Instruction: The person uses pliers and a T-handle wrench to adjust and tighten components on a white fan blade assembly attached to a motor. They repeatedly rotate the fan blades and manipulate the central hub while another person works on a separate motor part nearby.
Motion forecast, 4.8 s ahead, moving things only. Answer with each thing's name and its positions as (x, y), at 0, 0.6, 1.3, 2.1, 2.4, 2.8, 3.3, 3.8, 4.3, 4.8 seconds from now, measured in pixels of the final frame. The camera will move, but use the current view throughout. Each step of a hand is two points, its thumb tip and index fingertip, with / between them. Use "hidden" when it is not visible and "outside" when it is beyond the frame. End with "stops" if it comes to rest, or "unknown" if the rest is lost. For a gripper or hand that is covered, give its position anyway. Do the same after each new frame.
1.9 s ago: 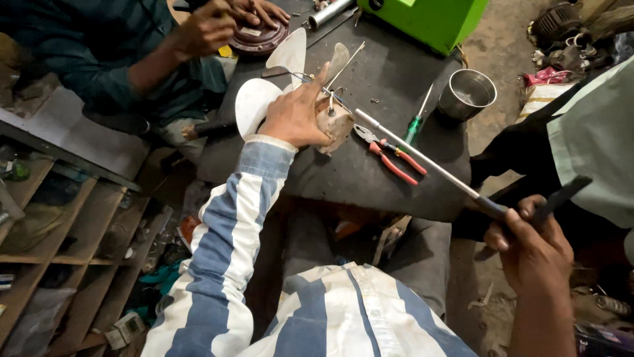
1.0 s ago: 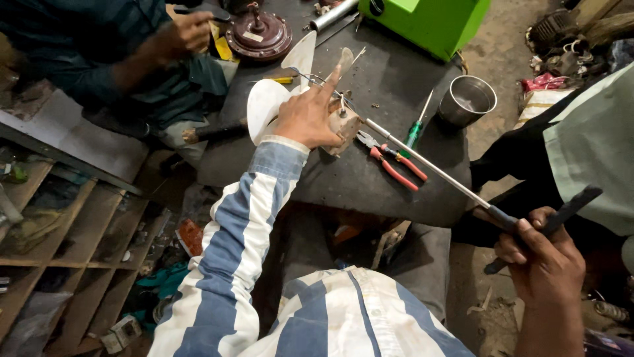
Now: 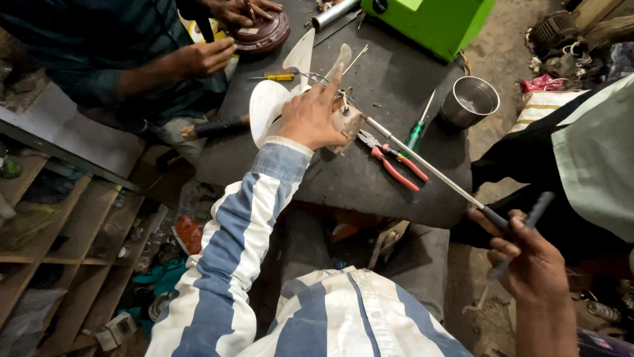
T-handle socket wrench: (460, 191) (456, 185) (461, 174) (460, 165) (459, 164) (452, 166) (444, 165) (450, 160) stops
left hand: (341, 142)/(339, 62) (345, 139)/(339, 61) (340, 142)/(337, 62) (341, 134)/(339, 56) (339, 129)/(334, 54) (339, 131)/(333, 55) (338, 129)/(330, 54) (339, 125)/(328, 50) (339, 127)/(335, 52) (340, 122)/(328, 51)
right hand: (522, 220)/(520, 219) (528, 217)/(517, 210) (508, 214)/(532, 207) (532, 201)/(544, 182) (533, 209)/(561, 187) (515, 208)/(518, 191) (509, 206)/(515, 198) (517, 208)/(528, 205) (516, 208)/(527, 208) (495, 204)/(506, 195)

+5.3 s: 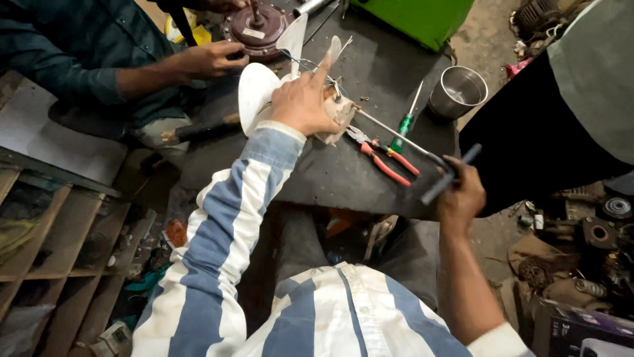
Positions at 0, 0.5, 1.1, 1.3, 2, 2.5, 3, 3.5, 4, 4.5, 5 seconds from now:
fan motor with white blades: (314, 99) (318, 108) (325, 116) (333, 118) (341, 127) (340, 126) (339, 125) (337, 124) (324, 121) (313, 121) (305, 117)
T-handle socket wrench: (416, 147) (382, 146) (387, 146) (387, 146) (387, 146) (387, 146) (387, 146) (387, 146) (387, 146) (387, 146) (372, 137)
left hand: (332, 130)/(325, 48) (343, 147)/(344, 64) (355, 163)/(370, 88) (360, 168)/(379, 99) (362, 178)/(386, 113) (364, 174)/(384, 109) (364, 173)/(383, 108) (361, 173)/(381, 107) (351, 169)/(369, 99) (347, 152)/(342, 77) (334, 145)/(288, 68)
right hand: (448, 173)/(450, 158) (390, 138)/(389, 130) (374, 150)/(377, 146) (379, 162)/(390, 153) (380, 171)/(385, 167) (379, 168)/(382, 165) (386, 167)/(389, 162) (385, 161)/(381, 159) (390, 150)/(387, 147) (374, 114)/(374, 111) (403, 175)/(393, 162)

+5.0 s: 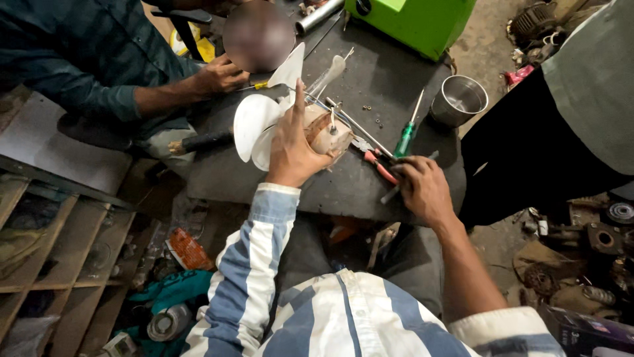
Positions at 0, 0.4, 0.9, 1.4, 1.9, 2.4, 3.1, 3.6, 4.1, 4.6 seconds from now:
fan motor with white blades: (310, 125) (305, 120) (300, 116) (311, 106) (314, 105) (321, 95) (340, 84) (340, 89) (354, 99) (370, 103)
T-handle socket wrench: (376, 142) (377, 145) (428, 157) (430, 193) (430, 189) (432, 192) (445, 190) (463, 187) (457, 211) (450, 230)
left hand: (338, 152)/(294, 80) (331, 142)/(274, 83) (328, 136)/(271, 89) (343, 126)/(292, 72) (349, 121)/(300, 69) (354, 127)/(306, 69) (359, 121)/(341, 49) (361, 120)/(348, 51) (381, 132)/(342, 63) (387, 145)/(367, 70)
right hand: (405, 181)/(395, 168) (406, 185)/(400, 173) (458, 183)/(467, 174) (493, 229)/(512, 230) (491, 221)/(508, 221) (470, 226)/(489, 234) (469, 242)/(463, 237) (476, 235)/(495, 206) (504, 280)/(501, 256) (472, 286)/(477, 278)

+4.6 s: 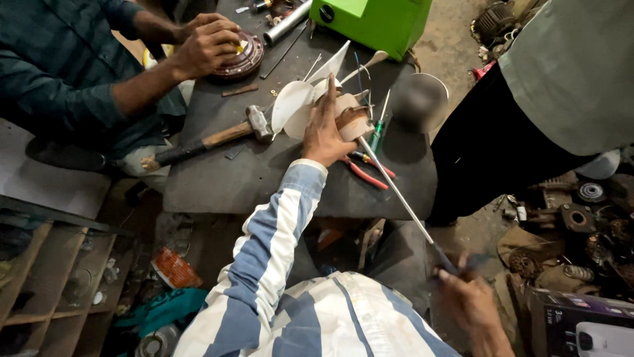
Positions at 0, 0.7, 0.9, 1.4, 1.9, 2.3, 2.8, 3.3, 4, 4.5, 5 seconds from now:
fan motor with white blades: (335, 107) (343, 110) (327, 111) (310, 127) (306, 137) (300, 134) (298, 134) (310, 146) (310, 149) stops
T-handle socket wrench: (414, 217) (415, 217) (407, 217) (393, 225) (391, 225) (386, 223) (400, 227) (384, 135) (376, 130) stops
red-handled pliers: (362, 167) (362, 167) (362, 167) (362, 167) (362, 167) (362, 167) (362, 167) (362, 167) (350, 160) (366, 189) (353, 215)
left hand: (357, 145)/(328, 76) (370, 139)/(348, 89) (354, 137)/(337, 87) (341, 160)/(317, 99) (330, 170)/(301, 118) (324, 166)/(285, 109) (323, 165)/(280, 106) (324, 183)/(296, 127) (325, 192)/(292, 128) (326, 192)/(294, 130) (323, 203)/(297, 154)
right hand: (451, 271)/(454, 263) (435, 271)/(440, 243) (428, 269)/(433, 247) (417, 271)/(417, 256) (418, 268)/(420, 249) (411, 277)/(399, 260) (438, 287)/(423, 257) (403, 166)/(392, 147) (365, 182)/(361, 166) (387, 217)/(392, 207) (370, 259)/(354, 231)

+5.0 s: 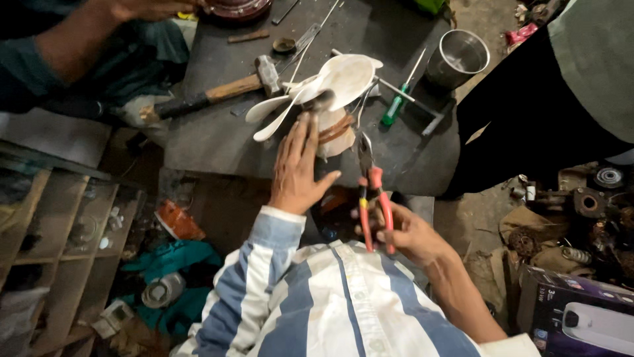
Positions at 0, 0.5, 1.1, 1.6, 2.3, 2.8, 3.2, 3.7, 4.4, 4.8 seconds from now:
red-handled pliers: (372, 190) (332, 184) (300, 161) (303, 150) (317, 146) (343, 151) (359, 147) (344, 150) (326, 153) (350, 158)
left hand: (338, 172)/(314, 114) (345, 224)/(317, 165) (296, 194)/(278, 145) (287, 174)/(279, 137) (306, 173)/(293, 153) (331, 173)/(308, 164) (344, 164)/(317, 156) (322, 174)/(305, 124) (298, 187)/(299, 140) (352, 201)/(331, 147)
right hand: (383, 236)/(366, 205) (336, 239)/(322, 201) (289, 212)/(279, 177) (297, 189)/(280, 156) (314, 150)/(294, 140) (341, 149)/(310, 138) (353, 142)/(317, 131) (335, 151)/(308, 146) (324, 170)/(310, 152) (336, 171)/(321, 148)

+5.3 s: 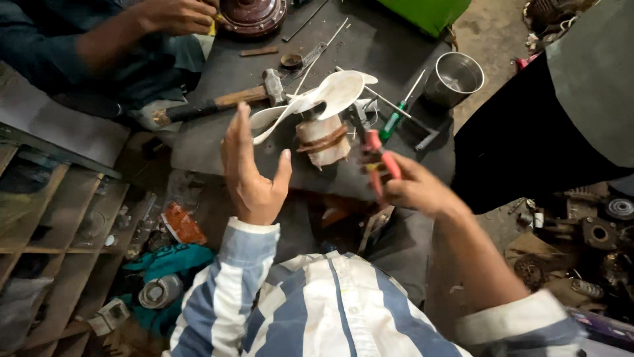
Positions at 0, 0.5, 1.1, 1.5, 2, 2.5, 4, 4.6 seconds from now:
red-handled pliers: (375, 159) (373, 118) (385, 108) (385, 112) (391, 111) (391, 106) (382, 120) (379, 120)
left hand: (287, 154)/(240, 107) (312, 149)/(236, 128) (313, 145)/(230, 124) (315, 136)/(235, 109) stops
right hand: (389, 191)/(371, 159) (402, 133)/(382, 114) (393, 113)/(390, 108) (411, 124)/(390, 108) (417, 125)/(389, 104) (410, 115)/(386, 102) (414, 140)/(389, 114) (408, 134)/(386, 117)

